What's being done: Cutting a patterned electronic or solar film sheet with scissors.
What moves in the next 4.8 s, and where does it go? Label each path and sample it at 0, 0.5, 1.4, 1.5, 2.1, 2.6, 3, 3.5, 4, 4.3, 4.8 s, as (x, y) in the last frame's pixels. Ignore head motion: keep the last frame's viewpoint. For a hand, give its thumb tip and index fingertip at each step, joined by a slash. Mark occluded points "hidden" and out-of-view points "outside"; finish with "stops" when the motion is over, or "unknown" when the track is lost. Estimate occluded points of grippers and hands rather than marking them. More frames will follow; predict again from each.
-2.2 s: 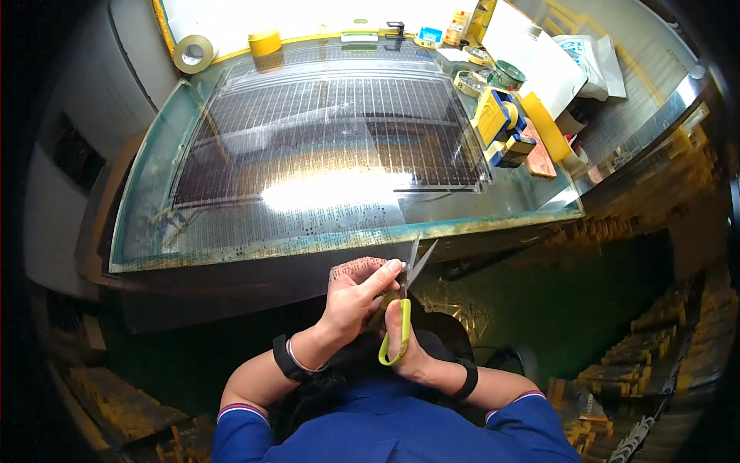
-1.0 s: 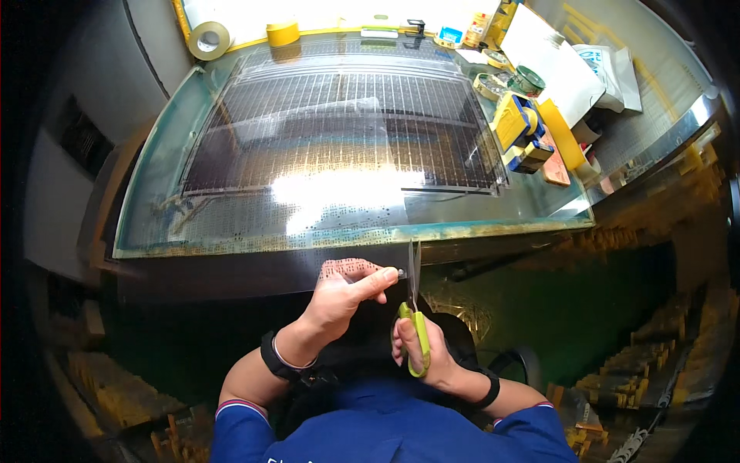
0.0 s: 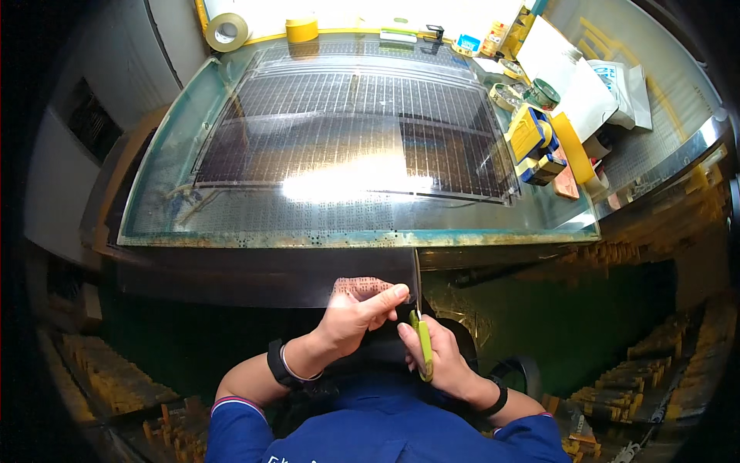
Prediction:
green-handled scissors: (420, 316) (424, 313) (435, 302) (437, 302) (446, 290) (456, 276) (460, 272) (470, 257) (485, 241) (499, 230) (502, 235)
clear film sheet with dense pattern: (289, 211) (293, 218) (301, 227) (301, 228) (313, 234) (322, 237) (324, 238) (332, 240) (339, 238) (348, 235) (367, 212)
left hand: (400, 288)/(402, 298) (409, 299)/(408, 311) (424, 329)/(419, 346) (425, 331)/(420, 348) (429, 347)/(425, 360) (432, 359)/(427, 369) (433, 364)/(426, 374) (437, 370)/(426, 382) (435, 376)/(423, 387) (437, 380)/(425, 390) (378, 372)/(367, 382)
right hand: (401, 329)/(411, 345) (405, 325)/(413, 339) (417, 313)/(424, 327) (418, 312)/(425, 326) (427, 298)/(430, 315) (436, 284)/(435, 304) (442, 277)/(441, 299) (455, 262)/(451, 284) (469, 247)/(464, 270) (485, 234)/(475, 255) (484, 244)/(478, 269)

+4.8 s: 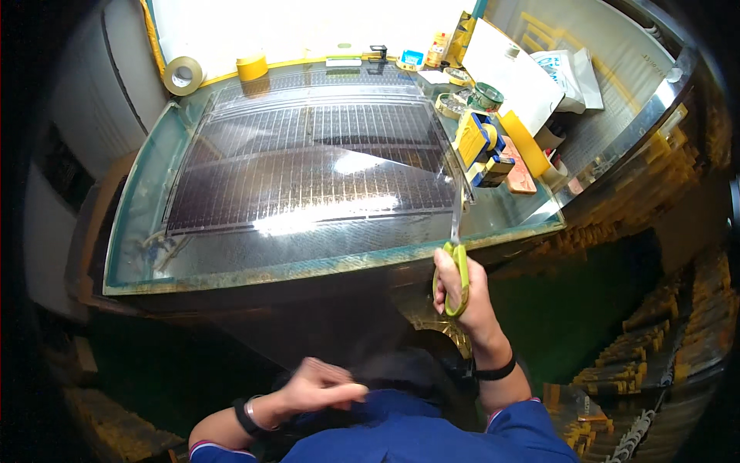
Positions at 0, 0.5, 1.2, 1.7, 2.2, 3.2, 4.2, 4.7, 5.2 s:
green-handled scissors: (454, 243) (372, 321) (381, 309) (382, 319) (425, 281) (447, 270) (443, 250) (450, 195) (497, 196)
clear film sheet with dense pattern: (324, 241) (251, 227) (265, 237) (260, 231) (290, 215) (270, 202) (305, 179) (303, 163) (309, 197)
left hand: (358, 390)/(350, 400) (308, 303)/(320, 302) (366, 286)/(373, 291) (355, 297)/(358, 300) (266, 315)/(266, 307) (130, 298)/(132, 288) (208, 253)/(197, 225) (232, 235)/(222, 214) (294, 282)/(279, 228)
right hand: (437, 255)/(436, 279) (358, 338)/(365, 352) (371, 317)/(353, 327) (384, 324)/(371, 348) (424, 291)/(403, 298) (425, 284)/(419, 285) (435, 261)/(459, 245) (444, 213)/(465, 207) (473, 191)/(468, 200)

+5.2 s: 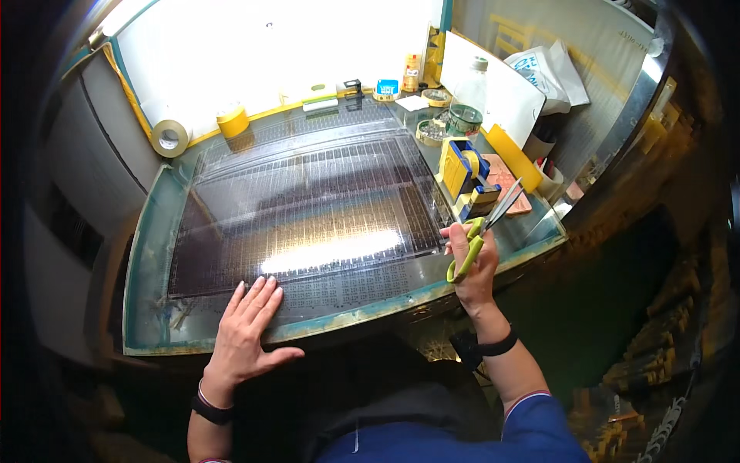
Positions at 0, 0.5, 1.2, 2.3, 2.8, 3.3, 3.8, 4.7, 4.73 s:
green-handled scissors: (482, 228) (477, 226) (489, 233) (514, 205) (514, 216) (493, 229) (436, 273) (390, 310) (388, 309)
clear film sheet with dense pattern: (306, 243) (294, 290) (296, 219) (299, 208) stops
clear film sheet with sparse dots: (116, 322) (116, 322) (116, 322) (116, 322) (120, 316) (134, 298) (136, 317) (230, 325) (229, 327)
left hand: (291, 343)/(269, 295) (278, 377)/(263, 357) (295, 310)/(295, 282) (159, 380)/(138, 371) (166, 365)/(167, 368) (98, 339)/(99, 340) (230, 372)/(224, 355) (170, 369)/(192, 375) (170, 364)/(194, 373)
right hand: (456, 228)/(453, 237) (450, 226)/(452, 236) (466, 225)/(463, 235) (485, 214)/(496, 203) (485, 222)/(505, 213) (471, 224)/(471, 229) (404, 284)/(406, 286) (361, 344)/(370, 340) (362, 343)/(371, 339)

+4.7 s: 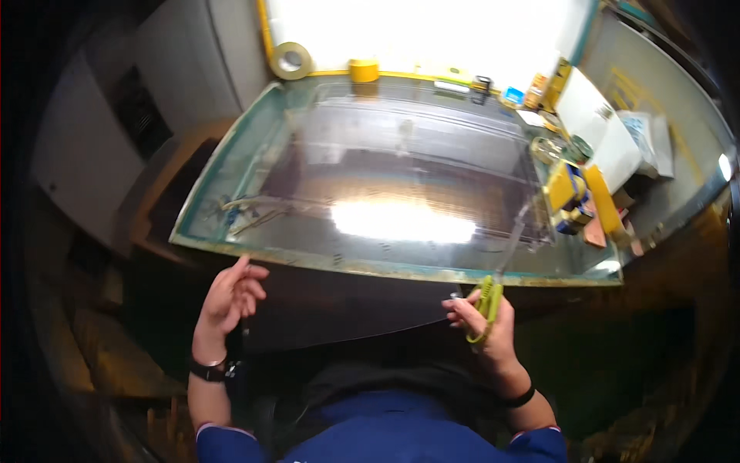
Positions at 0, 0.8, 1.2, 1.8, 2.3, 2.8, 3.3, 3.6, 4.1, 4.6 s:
green-handled scissors: (496, 279) (538, 254) (481, 337) (457, 330) (458, 327) (458, 329) (457, 347) stops
clear film sheet with sparse dots: (356, 237) (333, 210) (354, 217) (365, 239) (372, 243) (374, 239) (366, 236) (367, 236) (365, 241) (366, 247)
left hand: (240, 256)/(262, 275) (290, 272)/(307, 265) (366, 290)/(378, 287) (455, 293)/(459, 302) (464, 302)/(465, 308) (460, 303)/(460, 314) (440, 312)/(441, 320) (440, 316)/(440, 323) (443, 318)/(443, 327) (444, 329)/(442, 338)
right hand: (462, 301)/(468, 302) (501, 265)/(505, 265) (471, 345)/(454, 355) (446, 334)/(423, 340) (451, 328)/(432, 325) (446, 330)/(430, 332) (443, 355)/(439, 370) (442, 359)/(445, 377) stops

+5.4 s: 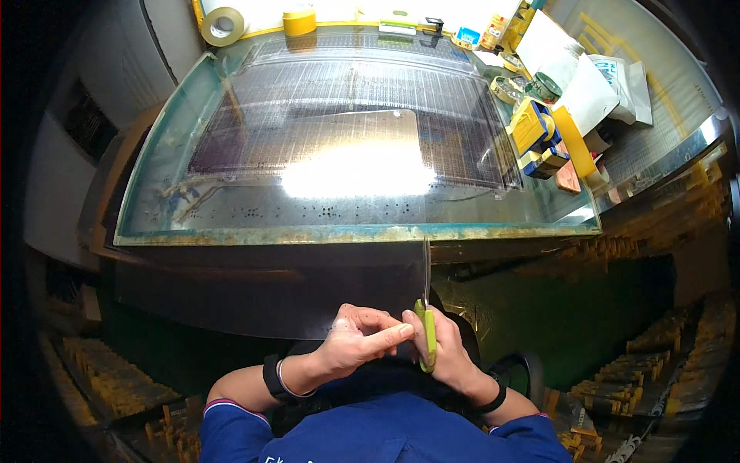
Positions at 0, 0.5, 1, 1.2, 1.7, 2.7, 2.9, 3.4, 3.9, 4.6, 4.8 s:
green-handled scissors: (425, 306) (433, 300) (443, 286) (448, 281) (458, 268) (482, 240) (489, 233) (495, 255) (413, 308) (427, 292) (428, 292)
clear film sheet with sparse dots: (293, 226) (299, 233) (309, 237) (313, 240) (317, 243) (328, 247) (330, 247) (351, 205) (292, 184) (308, 195) (308, 194)
left hand: (408, 328)/(406, 338) (413, 347)/(412, 354) (413, 361)/(410, 367) (414, 368)/(411, 373) (414, 378)/(410, 382) (413, 391)/(406, 395) (414, 393)/(406, 395) (324, 352)/(320, 363) (373, 263)/(385, 263) (419, 261)/(424, 269) (423, 263)/(428, 271)
right hand: (407, 317)/(414, 330) (415, 310)/(418, 329) (424, 293)/(425, 314) (428, 287)/(428, 309) (438, 274)/(435, 296) (465, 244)/(458, 270) (472, 238)/(464, 261) (471, 262)/(469, 286) (396, 320)/(397, 336) (414, 300)/(391, 305) (416, 299)/(391, 300)

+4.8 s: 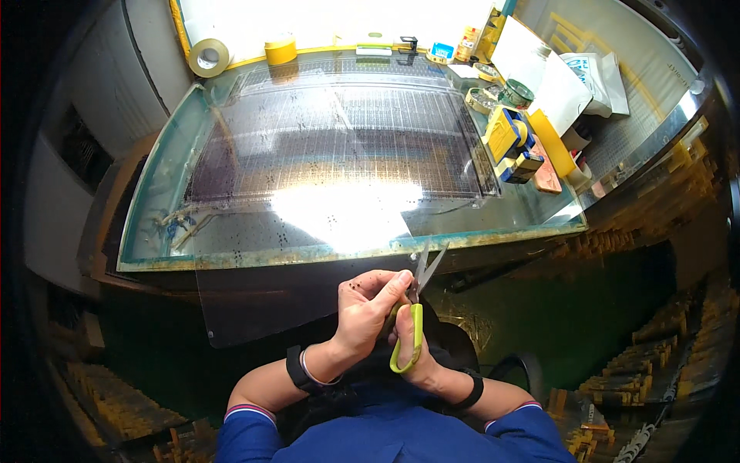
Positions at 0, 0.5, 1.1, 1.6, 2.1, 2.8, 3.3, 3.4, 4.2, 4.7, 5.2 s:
green-handled scissors: (413, 301) (408, 310) (472, 277) (461, 277) (475, 270) (444, 264) (420, 308) (419, 304) (414, 305) (418, 312) (419, 324)
clear film sheet with sparse dots: (295, 218) (294, 217) (225, 222) (210, 202) (283, 194) (276, 200) (296, 220) (295, 221) (295, 227) (297, 225) (293, 220)
left hand: (405, 274)/(411, 282) (394, 283)/(399, 291) (257, 280)/(245, 264) (185, 288)/(178, 278) (129, 288)/(127, 271) (363, 330)/(371, 331) (413, 270)/(418, 277) (415, 274)/(419, 281) (416, 278)/(420, 285) (407, 282)/(409, 288) (396, 292)/(397, 296)
right hand: (402, 309)/(379, 311) (404, 319)/(385, 336) (455, 295)/(439, 293) (443, 291)/(432, 297) (444, 284)/(447, 285) (411, 281)/(413, 285) (403, 315)/(381, 319) (405, 310)/(382, 315) (398, 309)/(384, 300) (410, 323)/(392, 338) (404, 337)/(405, 351)

